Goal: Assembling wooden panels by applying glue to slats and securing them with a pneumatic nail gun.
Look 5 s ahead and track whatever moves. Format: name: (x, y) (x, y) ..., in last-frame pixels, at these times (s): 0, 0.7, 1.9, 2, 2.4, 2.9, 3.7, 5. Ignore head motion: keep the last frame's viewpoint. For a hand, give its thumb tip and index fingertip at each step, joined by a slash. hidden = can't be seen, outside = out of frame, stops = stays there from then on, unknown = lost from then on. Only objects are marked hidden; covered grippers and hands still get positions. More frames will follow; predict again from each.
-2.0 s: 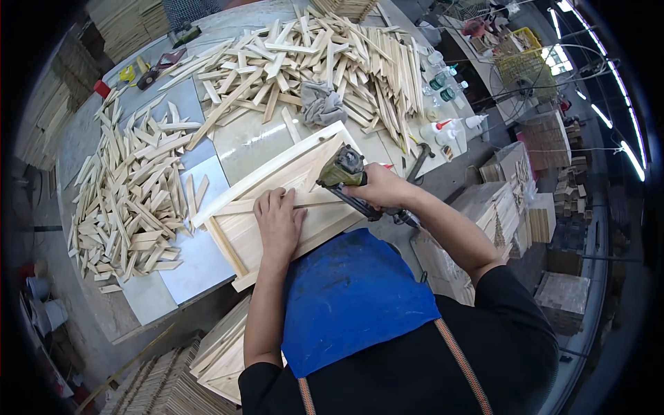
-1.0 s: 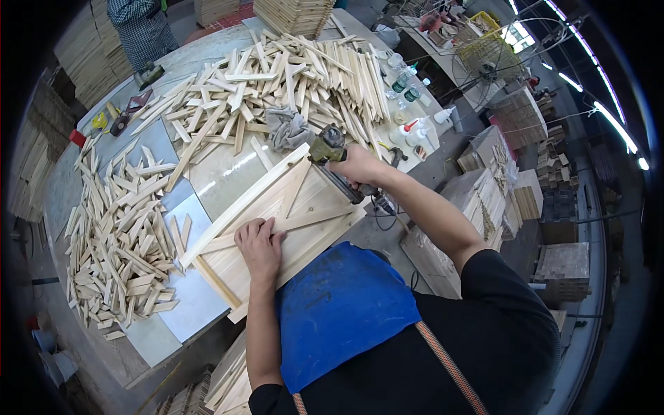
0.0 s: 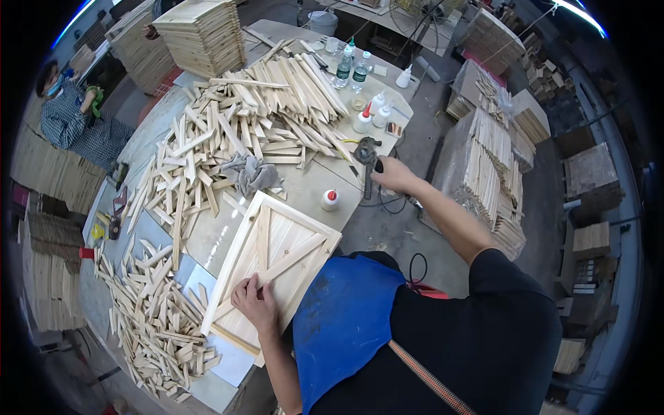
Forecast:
olive-green pneumatic nail gun: (367, 159) (326, 171) (331, 173) stops
left hand: (268, 285)/(256, 276) (267, 289)/(255, 281) (206, 356)/(203, 356) (204, 356)/(202, 356) (190, 336)/(197, 341) (193, 345)/(198, 346) (204, 355)/(201, 355) (284, 300)/(273, 292)
right hand: (371, 171)/(377, 172) (334, 192)/(330, 169) (329, 197)/(327, 179) (345, 201)/(340, 184) (366, 228)/(365, 220) (361, 238)/(360, 231) (344, 210)/(344, 216) (322, 184)/(316, 195)

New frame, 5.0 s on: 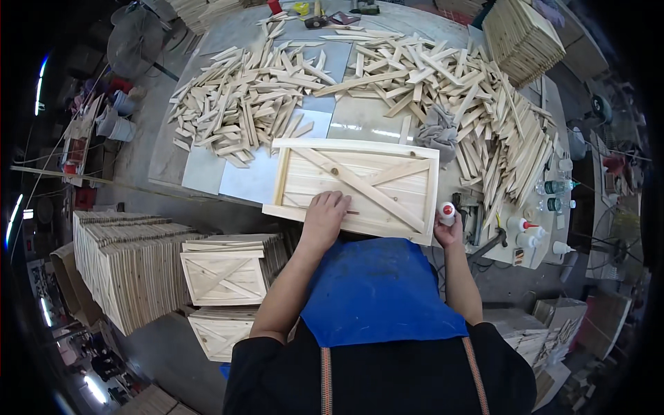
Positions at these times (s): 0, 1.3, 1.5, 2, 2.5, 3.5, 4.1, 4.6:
white glue bottle with red nozzle: (446, 214) (469, 210) (472, 206) (429, 188) (404, 215) (409, 208) (473, 174) (447, 194)
short wooden slat with angled ends: (320, 204) (325, 190) (331, 190) (355, 177) (356, 188) (358, 189) stops
left hand: (345, 211)/(349, 197) (330, 198)/(336, 183) (328, 179)/(332, 165) (354, 157)/(370, 165) (355, 167)/(371, 171) (356, 169)/(371, 175) (361, 178)/(376, 180) (361, 173)/(377, 173)
right hand: (455, 207)/(442, 205) (477, 216)/(461, 203) (467, 206)/(459, 193) (406, 205)/(419, 178) (380, 226)/(405, 196) (387, 216)/(414, 194) (442, 172)/(462, 161) (418, 194)/(433, 179)

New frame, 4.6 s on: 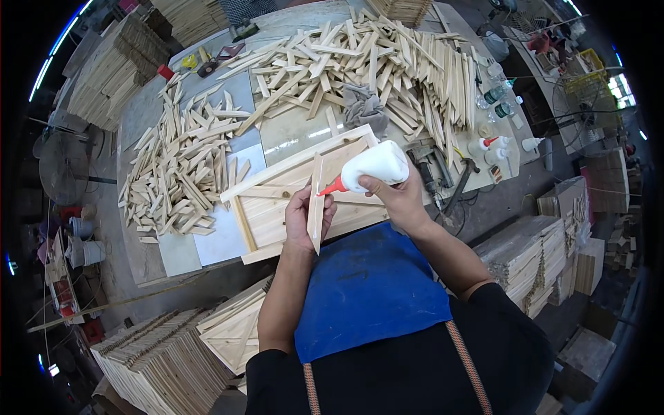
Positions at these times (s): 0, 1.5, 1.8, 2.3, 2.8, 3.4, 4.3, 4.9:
olive-green pneumatic nail gun: (427, 166) (427, 166) (427, 166) (427, 166) (427, 166) (427, 166) (437, 154) (427, 155)
white glue bottle with red nozzle: (372, 169) (408, 183) stops
short wooden slat with angled ends: (315, 202) (284, 223) (287, 220) (287, 215) (291, 216) (288, 219) (288, 222) (293, 222)
left hand: (307, 186)/(321, 178) (294, 223)/(293, 205) (295, 223)/(292, 204) (292, 222)/(291, 206) (295, 224)/(292, 209) (294, 226)/(290, 213) (299, 220)/(292, 212) (279, 261)/(259, 243)
right hand: (362, 178)/(369, 156) (420, 186)/(401, 188) (424, 193)/(402, 198) (417, 193)/(397, 198) (413, 197)/(398, 202) (435, 185)/(428, 190) (433, 158)/(436, 158) (441, 166)/(448, 170)

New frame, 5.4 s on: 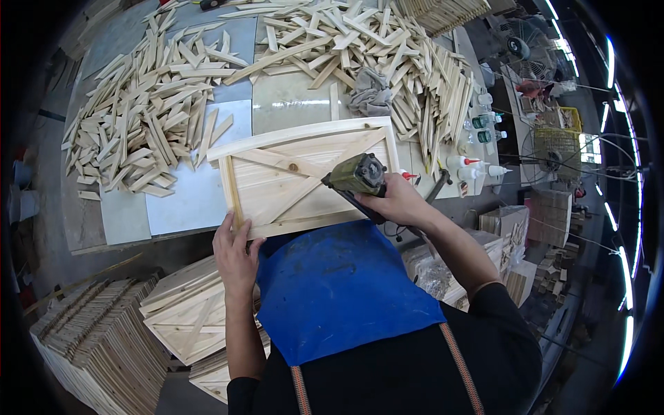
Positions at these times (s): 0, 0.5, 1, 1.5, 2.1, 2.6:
olive-green pneumatic nail gun: (358, 181) (346, 178) (344, 180) (295, 220) (313, 210) (449, 201)
left hand: (258, 242)/(247, 222) (261, 240)/(249, 221) (262, 239)/(250, 223) (264, 237)/(252, 219) (266, 240)/(252, 222) (304, 199)/(305, 168)
right hand: (359, 198)/(362, 196) (350, 195)/(354, 189) (348, 199)/(357, 193) (308, 233)/(316, 220) (326, 229)/(334, 218) (435, 214)/(438, 212)

